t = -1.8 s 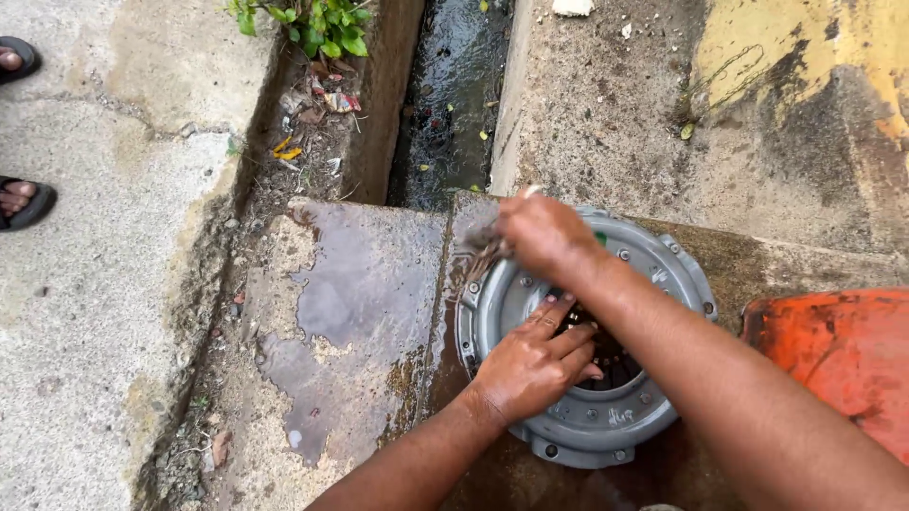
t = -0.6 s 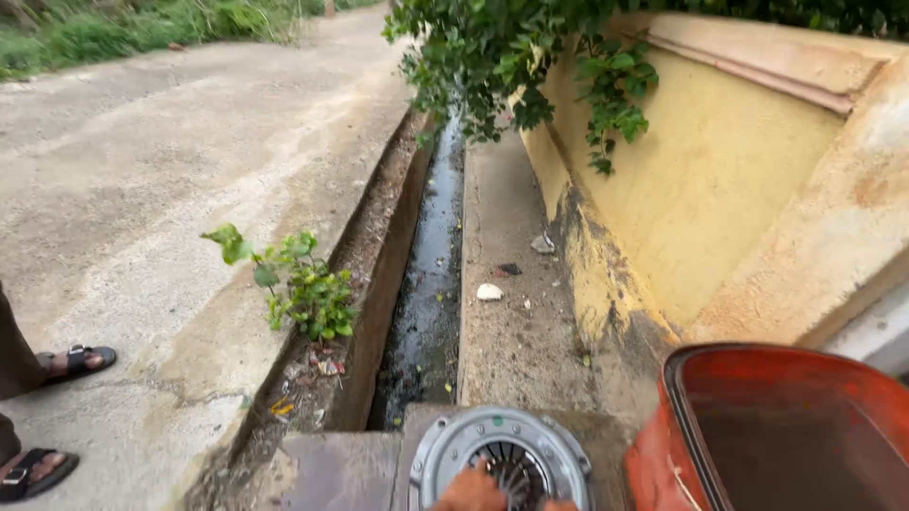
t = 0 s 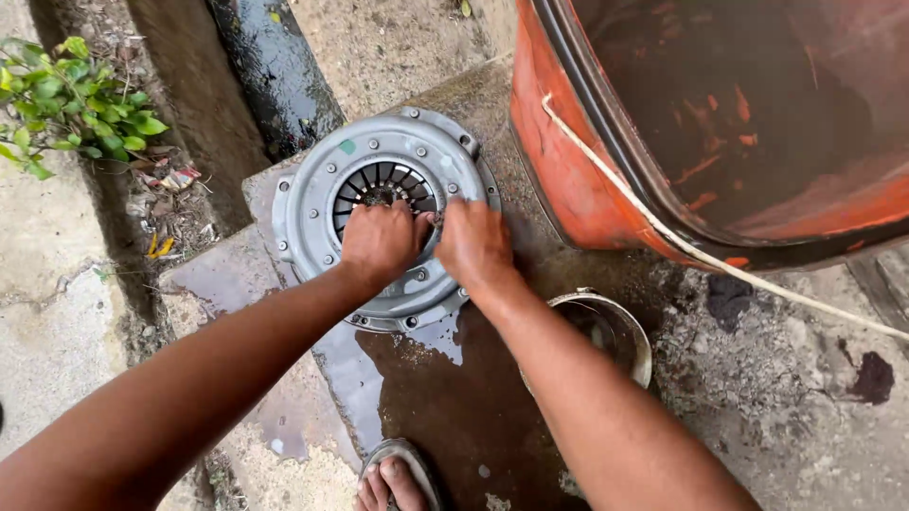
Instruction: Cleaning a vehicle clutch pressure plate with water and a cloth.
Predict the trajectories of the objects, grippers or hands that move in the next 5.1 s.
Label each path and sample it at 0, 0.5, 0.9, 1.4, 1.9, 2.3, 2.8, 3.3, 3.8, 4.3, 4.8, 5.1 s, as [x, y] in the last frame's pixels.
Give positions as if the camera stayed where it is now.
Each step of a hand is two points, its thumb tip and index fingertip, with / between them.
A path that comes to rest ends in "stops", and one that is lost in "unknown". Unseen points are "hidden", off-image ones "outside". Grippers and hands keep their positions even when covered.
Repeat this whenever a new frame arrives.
round metal clutch pressure plate: [385, 217] [377, 219] [375, 226] [365, 300] [295, 265] [267, 233] [276, 231] [303, 224] [311, 222] [293, 245] [263, 218] [325, 282]
small dirty brown cloth: [438, 221] [461, 226] [448, 229] [416, 201] [276, 49] [299, 60] [723, 293] [663, 315] [663, 315] [663, 315] [663, 315] hidden
small white pail: [596, 345] [596, 345] [596, 345] [596, 345] [596, 345] [596, 345] [596, 345] [564, 352] [498, 382] [341, 302] [505, 285] [514, 293]
left hand: [430, 218]/[400, 231] [421, 222]/[388, 241] [412, 206]/[389, 238] [380, 214]/[365, 263] [236, 133]/[301, 211] [256, 201]/[232, 165] [263, 207]/[245, 169] [290, 189]/[251, 138] [316, 131]/[278, 136] [312, 165]/[272, 126] [261, 169]/[209, 105] [303, 264]/[285, 178]
right hand: [448, 232]/[451, 218] [452, 240]/[460, 230] [449, 234]/[463, 229] [462, 195]/[466, 182] [298, 45]/[311, 68] [336, 80]/[320, 47] [709, 332]/[687, 313] [629, 382]/[601, 365] [554, 393]/[530, 371] [448, 330]/[450, 289] [570, 315]/[557, 305] [490, 206]/[479, 179]

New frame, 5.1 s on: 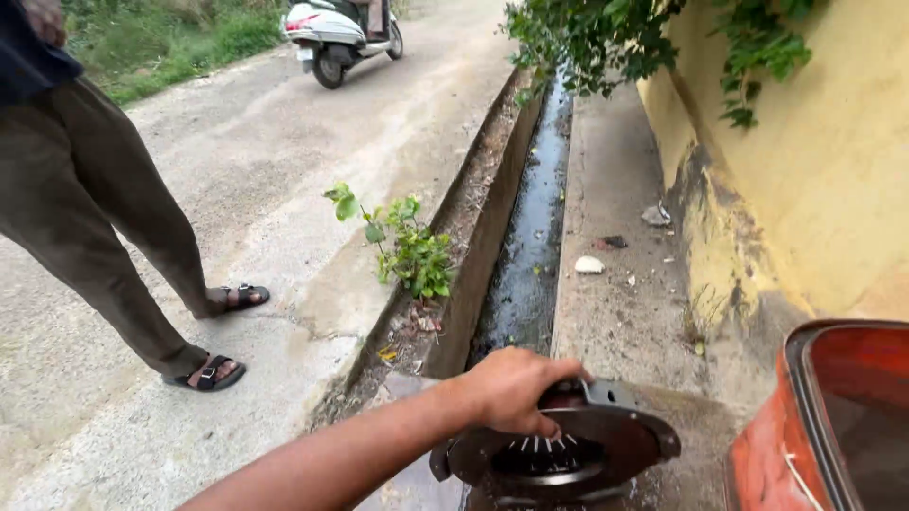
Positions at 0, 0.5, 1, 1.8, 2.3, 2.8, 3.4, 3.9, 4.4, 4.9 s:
round metal clutch pressure plate: [557, 447] [543, 406] [559, 413] [557, 447] [551, 424] [546, 421] [540, 423] [539, 432] stops
left hand: [551, 424]/[578, 366] [487, 352]/[509, 367] [450, 336]/[469, 363] [492, 368]/[476, 380] [539, 423]/[542, 391] [571, 495]/[557, 475] [568, 497]/[552, 480] [565, 507]/[544, 498] outside/[541, 500] outside/[557, 479]
right hand: [682, 486]/[681, 455] [593, 458]/[625, 411] [607, 420]/[619, 388] [613, 411]/[636, 415] outside outside outside outside outside outside

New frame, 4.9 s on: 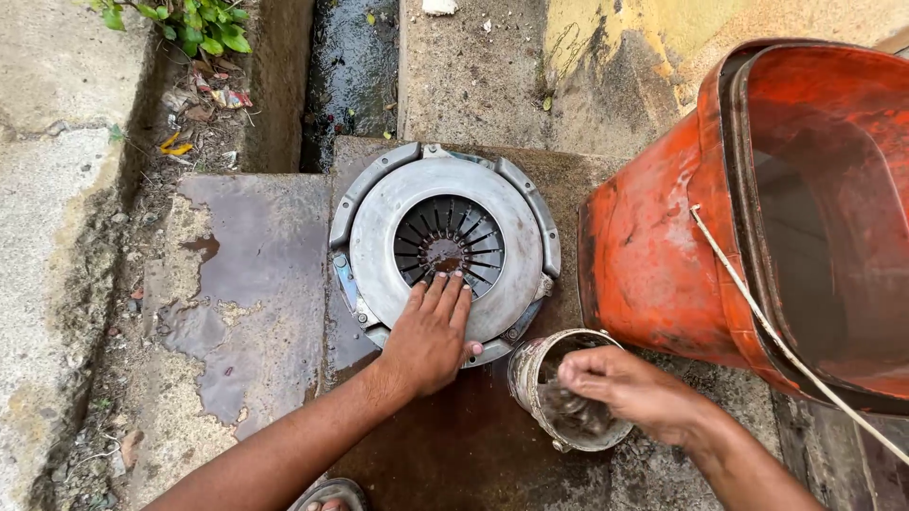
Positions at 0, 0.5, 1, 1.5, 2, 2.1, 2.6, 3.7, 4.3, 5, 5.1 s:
round metal clutch pressure plate: [446, 251] [446, 251] [446, 251] [444, 247] [451, 252] [464, 262] [460, 262] [449, 251] [447, 258] stops
small dirty brown cloth: [574, 403] [570, 257] [471, 286] hidden hidden hidden hidden hidden [508, 365] [545, 399] [570, 389]
left hand: [482, 341]/[463, 293] [558, 302]/[536, 241] [510, 340]/[486, 328] [455, 310]/[452, 303] [409, 272]/[381, 240] [392, 253]/[347, 219] [345, 225]/[356, 212] [318, 217]/[347, 211] [342, 225]/[341, 212] [475, 364]/[455, 307] [495, 394]/[478, 329]
right hand: [561, 384]/[570, 396] [643, 286]/[638, 278] [503, 283]/[496, 278] [461, 264]/[510, 232] [455, 239]/[524, 220] [452, 216]/[513, 191] [386, 220]/[407, 177] [403, 356]/[455, 305] [507, 374]/[495, 355] [552, 407]/[545, 398] [556, 412]/[554, 405]

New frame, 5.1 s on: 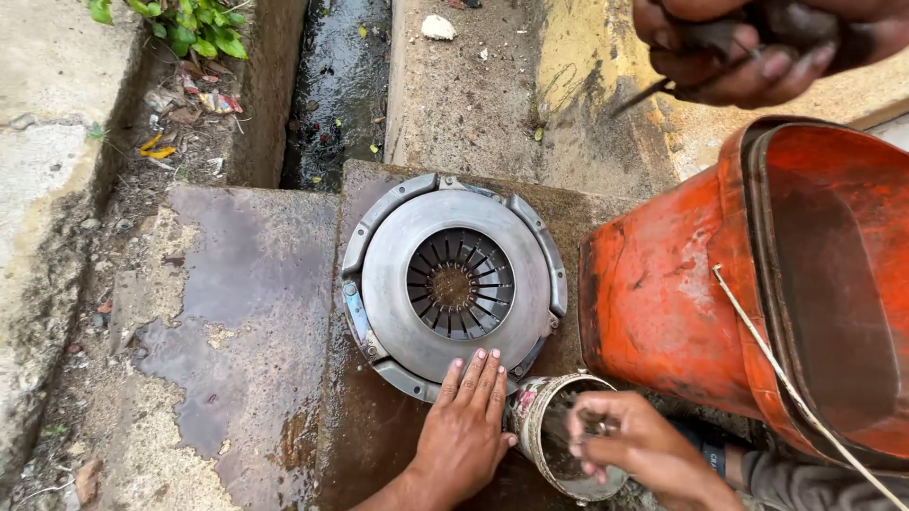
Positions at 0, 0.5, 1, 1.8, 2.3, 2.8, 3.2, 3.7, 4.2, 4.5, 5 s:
small dirty brown cloth: [589, 426] [515, 376] [514, 401] [450, 443] [600, 457] hidden hidden hidden hidden hidden hidden
left hand: [509, 429]/[491, 361] [503, 423]/[481, 368] [418, 443]/[417, 436] [457, 431]/[482, 423] [495, 503]/[504, 487] [314, 331]/[307, 321] [295, 313]/[295, 292] [280, 331]/[266, 314] stops
right hand: [575, 450]/[573, 443] [532, 390]/[523, 377] [427, 377]/[466, 333] [467, 448]/[463, 439] [586, 481]/[589, 465] [560, 432]/[560, 419] [562, 450]/[563, 434] [565, 457]/[568, 445] [565, 463]/[572, 447] stops

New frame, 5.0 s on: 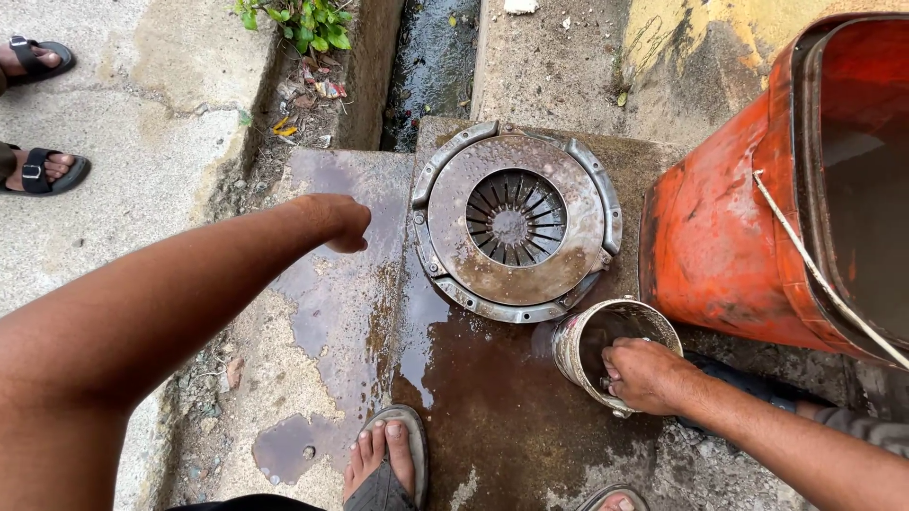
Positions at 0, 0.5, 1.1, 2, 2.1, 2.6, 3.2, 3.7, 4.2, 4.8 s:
left hand: [364, 245]/[353, 232] [374, 245]/[361, 231] [372, 245]/[360, 231] [381, 243]/[369, 235] [392, 234]/[378, 234] [448, 228]/[443, 210] [520, 206]/[488, 154] [617, 242]/[602, 179] [621, 273]/[602, 210] [611, 197]/[582, 141]
right hand: [612, 388]/[620, 375] [619, 367]/[600, 358] [616, 348]/[609, 342] [604, 374]/[586, 369] [609, 382]/[587, 382] [628, 345]/[694, 364] [636, 397]/[658, 397] [620, 380]/[637, 386] [611, 367]/[627, 369] [613, 384]/[623, 387]

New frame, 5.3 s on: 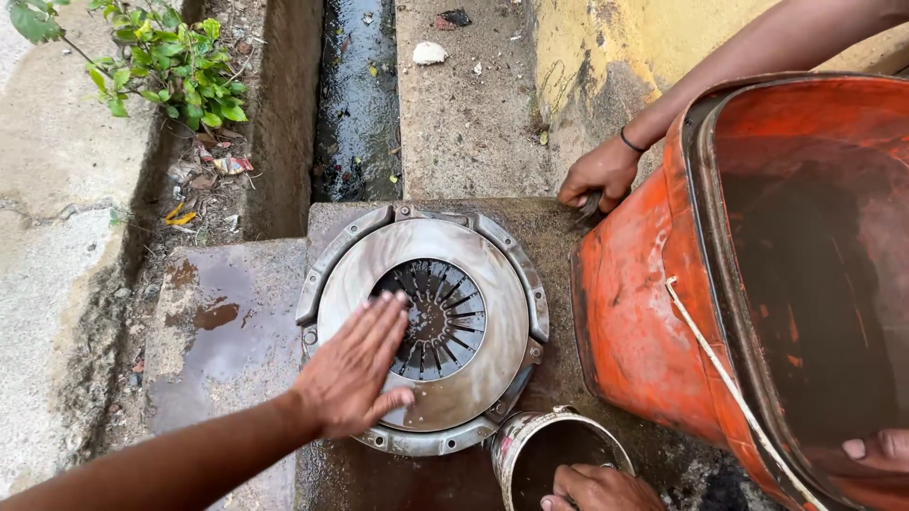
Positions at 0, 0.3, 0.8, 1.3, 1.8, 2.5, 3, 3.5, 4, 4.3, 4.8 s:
left hand: [416, 374]/[394, 293] [526, 367]/[513, 295] [504, 438]/[507, 347] [545, 374]/[506, 302] [558, 373]/[529, 293] [486, 352]/[481, 273] [432, 317]/[404, 250] [432, 328]/[400, 253] [508, 306]/[485, 234] [430, 315]/[399, 243] [417, 396]/[376, 319]
right hand: [547, 499]/[573, 495] [542, 501]/[564, 494] [550, 506]/[568, 498] [546, 509]/[563, 496] [547, 508]/[565, 494] [546, 507]/[565, 489] [547, 501]/[564, 484] [550, 498]/[557, 472] [562, 473]/[557, 460] [558, 480]/[545, 455] outside/[558, 501]

